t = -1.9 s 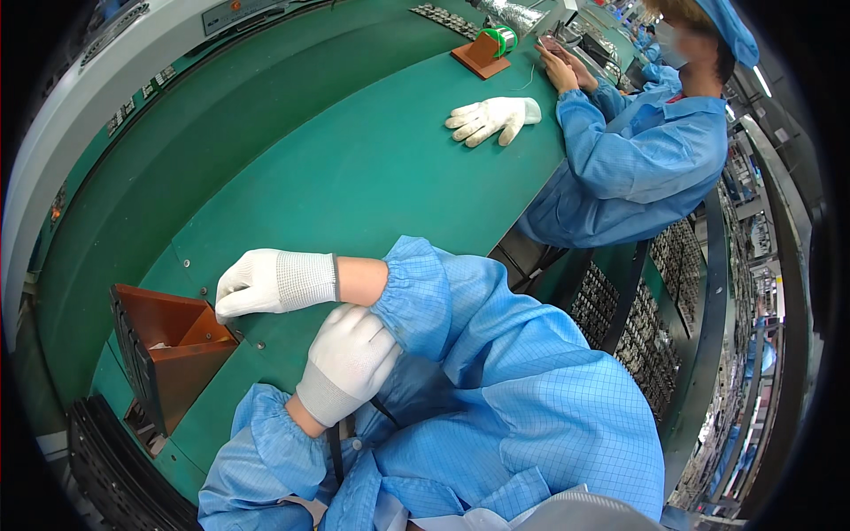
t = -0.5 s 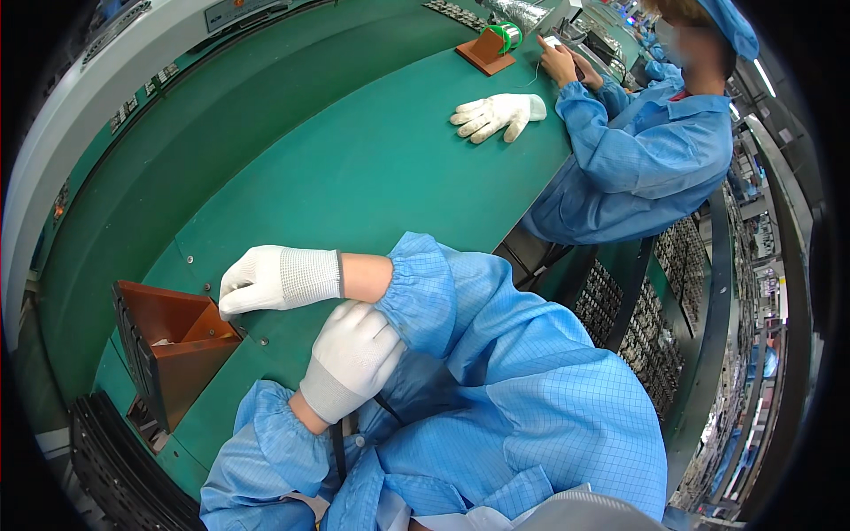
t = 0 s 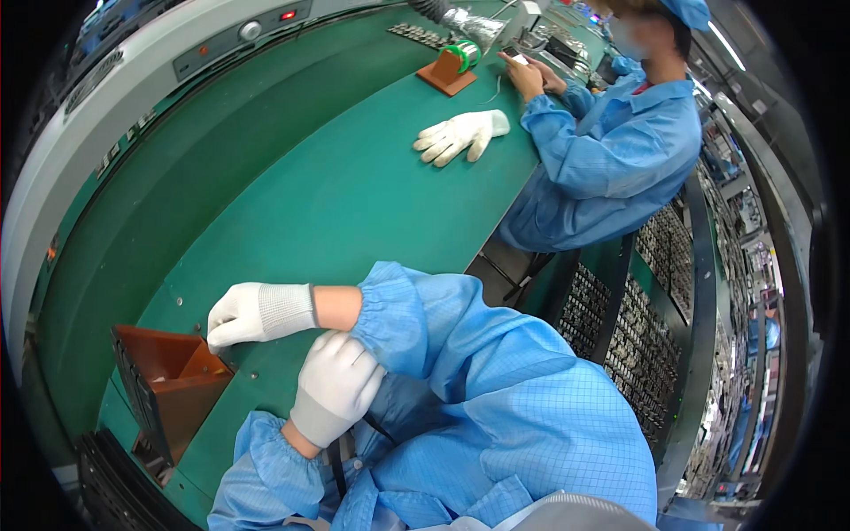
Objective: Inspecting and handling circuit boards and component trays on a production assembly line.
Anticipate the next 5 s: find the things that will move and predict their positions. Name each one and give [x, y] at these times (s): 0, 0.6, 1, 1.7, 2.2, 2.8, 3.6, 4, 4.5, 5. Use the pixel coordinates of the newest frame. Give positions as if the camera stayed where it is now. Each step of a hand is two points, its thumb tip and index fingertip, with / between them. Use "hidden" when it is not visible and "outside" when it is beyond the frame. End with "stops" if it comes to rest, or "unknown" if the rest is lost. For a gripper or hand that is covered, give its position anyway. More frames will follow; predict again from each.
left hand: [383, 373]/[373, 366] [379, 367]/[375, 356] [376, 341]/[367, 342] [352, 322]/[345, 329] [364, 322]/[354, 331] [358, 347]/[351, 337] [341, 349]/[339, 337] [338, 344]/[338, 340] [345, 344]/[343, 339] [346, 347]/[344, 342]
right hand: [213, 343]/[219, 348] [207, 313]/[211, 326] [210, 299]/[216, 312] [220, 306]/[227, 317] [225, 304]/[235, 318] [215, 325]/[222, 338] [209, 338]/[218, 346] [211, 336]/[222, 343] [217, 340]/[223, 343] [217, 343]/[222, 343]

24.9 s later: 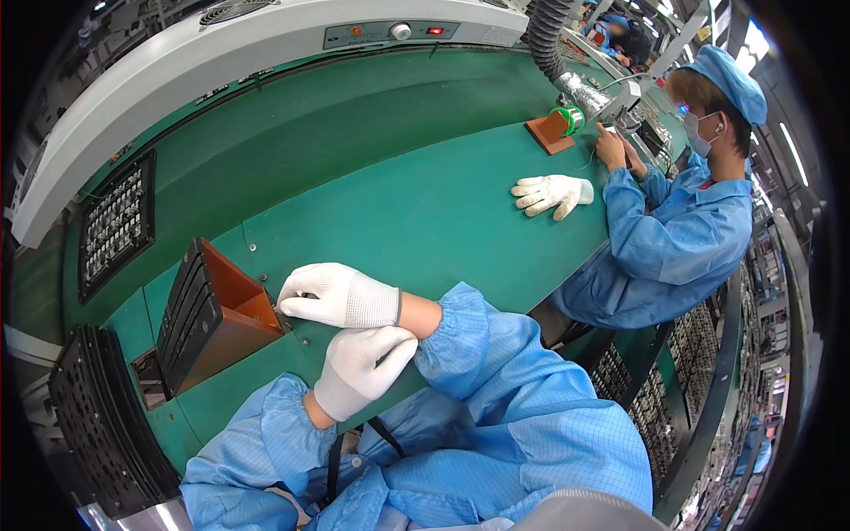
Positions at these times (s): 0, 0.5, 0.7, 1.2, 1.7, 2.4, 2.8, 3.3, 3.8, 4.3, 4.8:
black tray of circuit boards: [117, 222] [117, 222] [117, 222] [117, 222] [117, 222] [117, 222] [132, 202] [134, 201] [143, 183] [139, 178] hidden
left hand: [409, 346]/[409, 340] [411, 346]/[410, 341] [411, 346]/[410, 341] [410, 349]/[410, 343] [394, 434]/[397, 408] [75, 278]/[96, 286] [113, 232]/[123, 222] [100, 239]/[113, 240] [101, 215]/[114, 205] [77, 238]/[98, 211] unknown
right hand: [287, 306]/[286, 305] [287, 307]/[287, 305] [287, 307]/[288, 306] [286, 305]/[285, 305] [283, 309]/[286, 310] [292, 312]/[290, 311] [285, 321]/[288, 324] [280, 323]/[283, 325] [276, 322]/[281, 323] [286, 317]/[282, 311] [297, 299]/[295, 299]

